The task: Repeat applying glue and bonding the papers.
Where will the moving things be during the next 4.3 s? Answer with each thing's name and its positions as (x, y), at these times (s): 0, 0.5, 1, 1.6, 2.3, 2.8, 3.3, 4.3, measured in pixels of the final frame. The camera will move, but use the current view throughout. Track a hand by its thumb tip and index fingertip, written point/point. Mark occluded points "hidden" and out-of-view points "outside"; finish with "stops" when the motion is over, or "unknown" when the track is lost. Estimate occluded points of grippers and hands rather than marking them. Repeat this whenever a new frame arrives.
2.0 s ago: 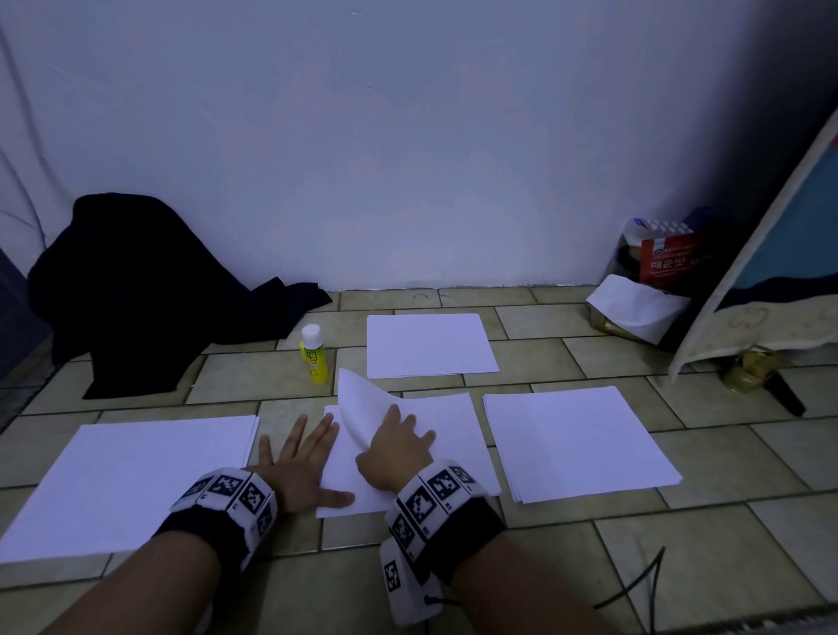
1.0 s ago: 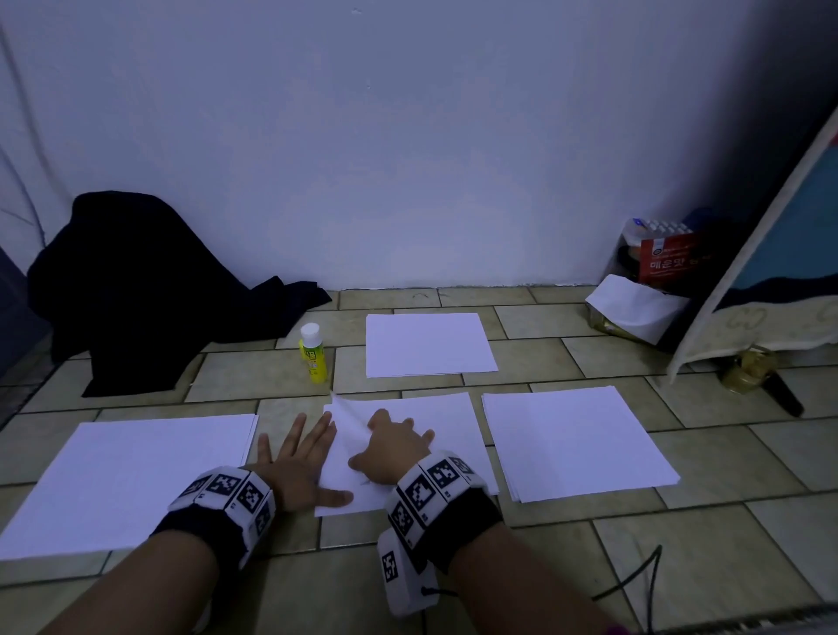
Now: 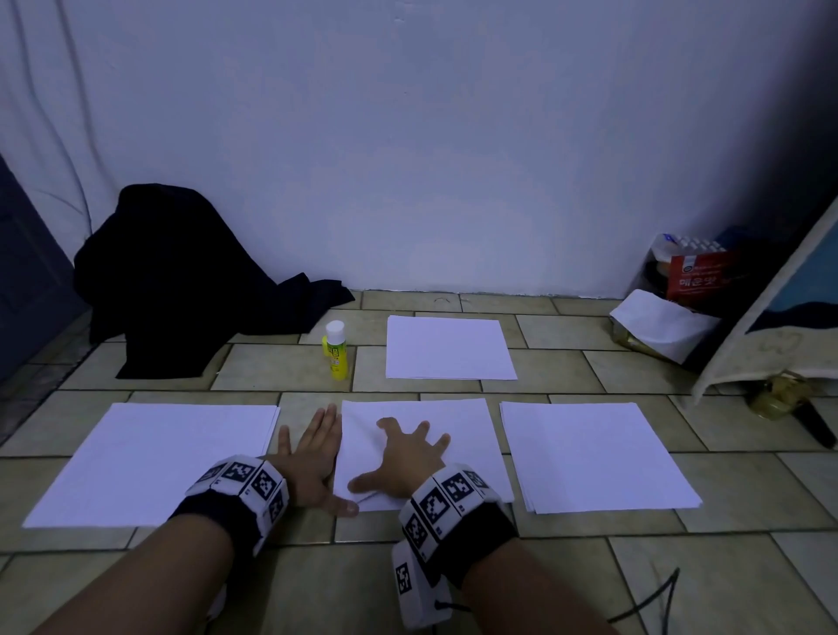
white paper sheets glued together: (422, 449) (420, 449) (420, 450) (421, 452) (413, 453) (411, 458) (407, 497) (410, 489)
left hand: (358, 516)/(337, 415) (354, 523)/(338, 414) (350, 519)/(347, 412) (362, 501)/(348, 416) (364, 503)/(347, 413) (378, 458)/(343, 413) (390, 499)/(380, 444) (400, 467)/(346, 433)
right hand: (348, 487)/(383, 425) (356, 472)/(378, 431) (364, 480)/(372, 437) (368, 486)/(378, 434) (414, 484)/(442, 398) (414, 490)/(457, 410) (369, 464)/(386, 426) (421, 468)/(447, 414)

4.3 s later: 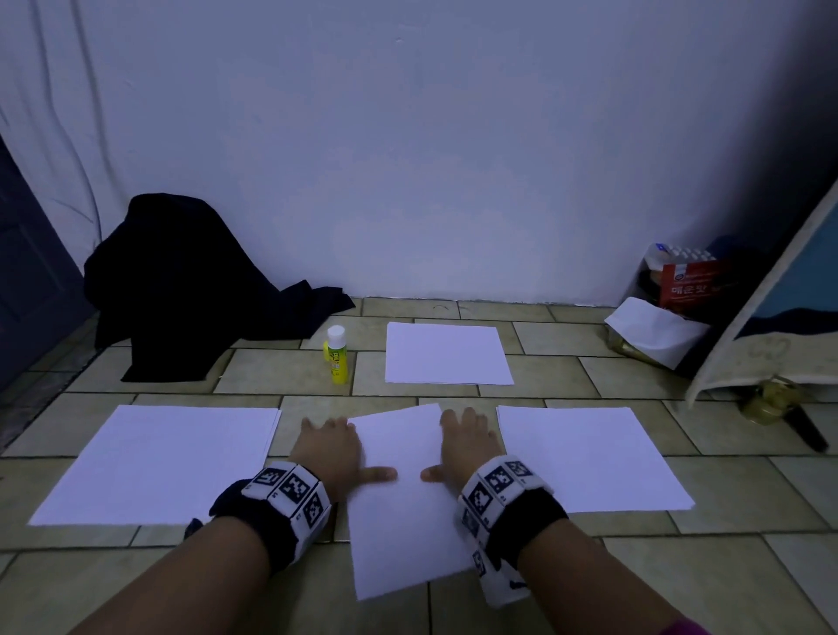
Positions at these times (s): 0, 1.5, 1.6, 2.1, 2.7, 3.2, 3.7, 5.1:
white paper sheets glued together: (409, 491) (413, 457) (412, 462) (401, 490) (400, 483) (416, 450) (403, 452) (413, 441)
left hand: (398, 468)/(346, 436) (369, 498)/(348, 422) (375, 464)/(343, 423) (368, 477)/(368, 451) (367, 493)/(351, 419) (366, 472)/(365, 436) (355, 491)/(347, 410) (350, 509)/(342, 413)
right hand: (420, 470)/(445, 417) (432, 470)/(468, 390) (428, 471)/(459, 396) (366, 478)/(382, 432) (398, 464)/(420, 396) (369, 459)/(367, 418) (438, 482)/(446, 395) (467, 463)/(452, 433)

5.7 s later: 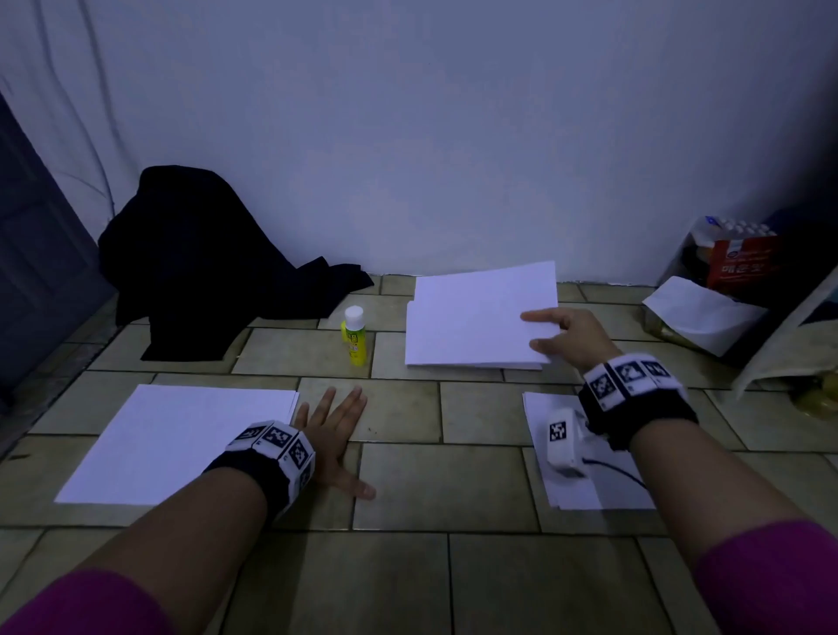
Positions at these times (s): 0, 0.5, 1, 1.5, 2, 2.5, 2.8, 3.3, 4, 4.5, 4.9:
white paper sheets glued together: (482, 314) (467, 331) stops
left hand: (385, 496)/(365, 395) (379, 486)/(368, 394) (379, 497)/(365, 394) (377, 489)/(367, 395) (376, 492)/(359, 393) (371, 486)/(360, 412) (287, 472)/(249, 393) (261, 462)/(232, 412) (236, 472)/(249, 426) (258, 467)/(242, 437) (245, 433)/(231, 429)
right hand: (532, 345)/(523, 316) (525, 337)/(513, 318) (515, 351)/(509, 328) (506, 394)/(522, 355) (504, 503)/(542, 401) (505, 516)/(542, 402) stops

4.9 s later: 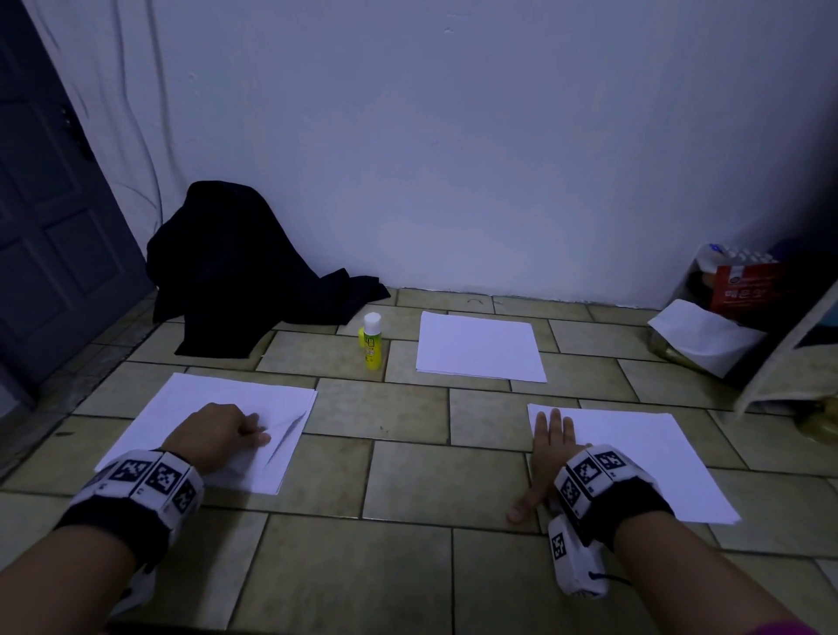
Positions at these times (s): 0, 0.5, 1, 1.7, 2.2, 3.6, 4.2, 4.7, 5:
white paper sheet: (212, 429) (226, 425) (248, 414) (347, 417) (415, 450) (427, 442) stops
white paper sheet: hidden (246, 458) (250, 456) (235, 435) (235, 435) (231, 435) (214, 428) stops
left hand: (267, 424)/(254, 420) (241, 385)/(241, 392) (283, 422)/(233, 403) (408, 436)/(384, 385) (438, 487)/(433, 468) (327, 431)/(316, 402) (309, 415)/(296, 409) (349, 399)/(340, 369) (418, 474)/(431, 420)
right hand: (508, 517)/(547, 411) (509, 517)/(547, 412) (507, 518)/(546, 411) (507, 518)/(544, 411) (501, 462)/(545, 416) (453, 483)/(459, 414) stops

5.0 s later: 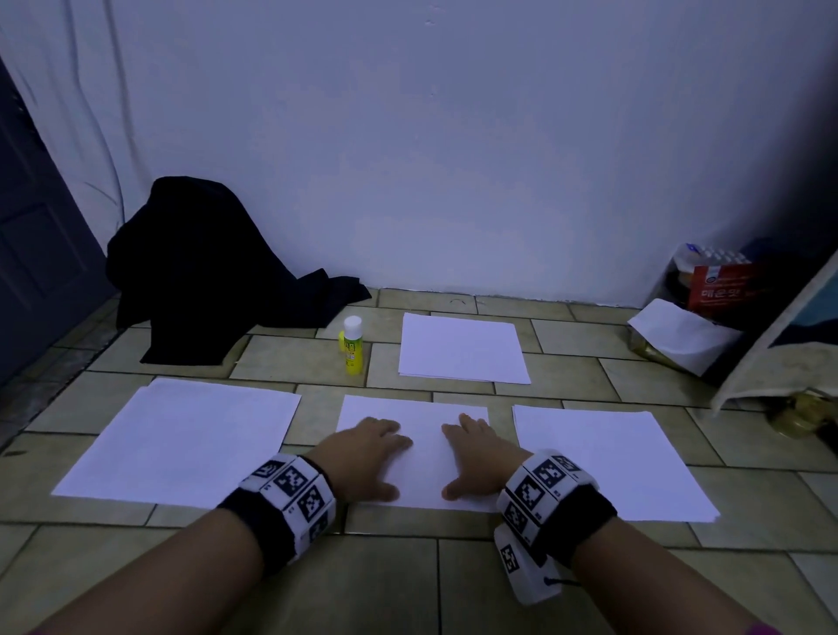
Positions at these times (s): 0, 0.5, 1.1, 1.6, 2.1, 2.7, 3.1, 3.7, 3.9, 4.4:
yellow glue stick: (354, 346) (354, 346) (374, 345) (468, 363) (447, 368) (500, 419) (491, 374) (415, 367) (431, 394) (497, 437)
left hand: (402, 484)/(414, 427) (387, 490)/(404, 432) (390, 498)/(401, 431) (387, 466)/(405, 426) (382, 470)/(406, 423) (390, 467)/(421, 426) (393, 466)/(402, 433) (397, 458)/(403, 416) (397, 458)/(403, 416) (400, 471)/(395, 420)
right hand: (441, 492)/(444, 421) (382, 370)/(392, 354) (360, 337)/(367, 337) (466, 373)/(476, 351) (455, 366)/(445, 354) (504, 422)/(488, 401) (492, 375)/(489, 357) (419, 367)/(413, 354) (435, 393)/(422, 379) (497, 439)/(484, 420)

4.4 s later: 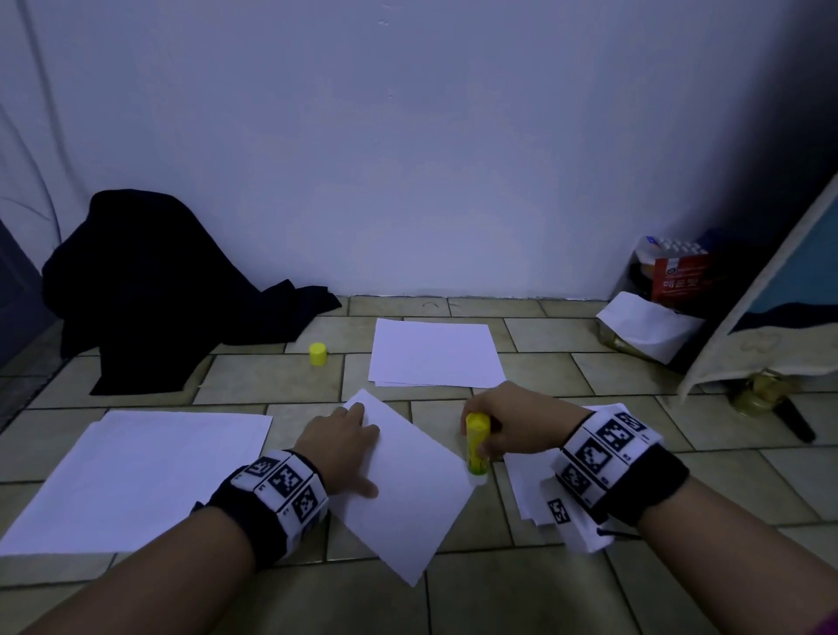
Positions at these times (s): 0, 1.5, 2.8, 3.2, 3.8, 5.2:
white paper sheet: (390, 478) (382, 482) (403, 479) (404, 480) (402, 465) (402, 462)
yellow glue stick: (478, 445) (471, 435) (429, 410) (480, 451) (461, 347) (324, 361)
left hand: (382, 487)/(373, 434) (389, 474)/(390, 442) (380, 471)/(387, 426) (364, 458)/(386, 428) (359, 476)/(350, 425) (349, 487)/(338, 423)
right hand: (477, 447)/(463, 428) (471, 437)/(469, 421) (428, 410)/(424, 393) (478, 458)/(470, 440) (465, 349)/(476, 355) (361, 380)/(372, 349)

